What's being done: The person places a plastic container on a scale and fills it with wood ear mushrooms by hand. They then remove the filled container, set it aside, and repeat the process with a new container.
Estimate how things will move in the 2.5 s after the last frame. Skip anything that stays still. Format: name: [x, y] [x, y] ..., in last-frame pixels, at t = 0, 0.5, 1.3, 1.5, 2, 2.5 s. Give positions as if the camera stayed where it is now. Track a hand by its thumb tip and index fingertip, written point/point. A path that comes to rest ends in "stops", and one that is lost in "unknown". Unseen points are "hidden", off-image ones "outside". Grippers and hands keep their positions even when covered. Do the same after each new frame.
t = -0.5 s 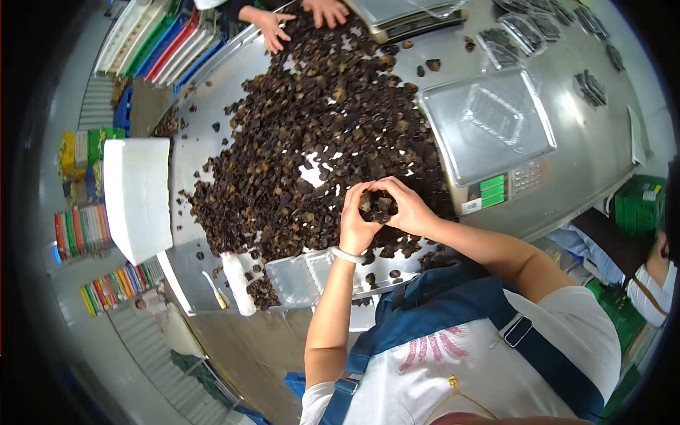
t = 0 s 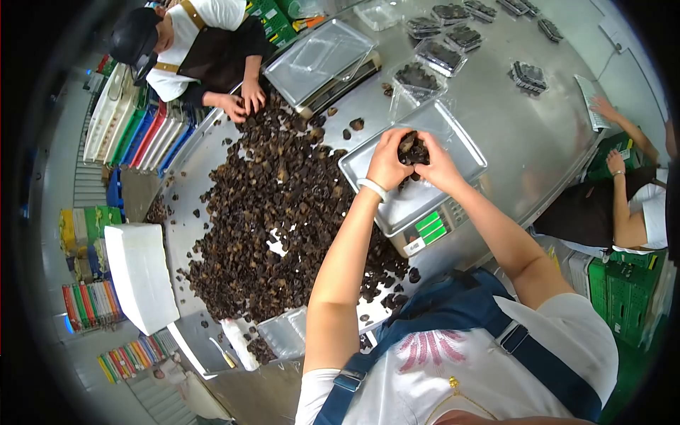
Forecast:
handful of dark wood ear mushrooms: [412, 151] [407, 170] stops
small piece of wood ear mushroom: hidden hidden hidden [317, 232] [389, 212] hidden
left hand: [410, 166]/[408, 131] [416, 174]/[389, 139] [338, 238]/[332, 227] [319, 234]/[316, 227] [389, 215]/[389, 204] [315, 197]/[311, 194]
right hand: [412, 170]/[412, 138] [456, 159]/[458, 135] [457, 203]/[452, 190] [464, 219]/[459, 208] [403, 226]/[397, 204] [419, 180]/[417, 159]

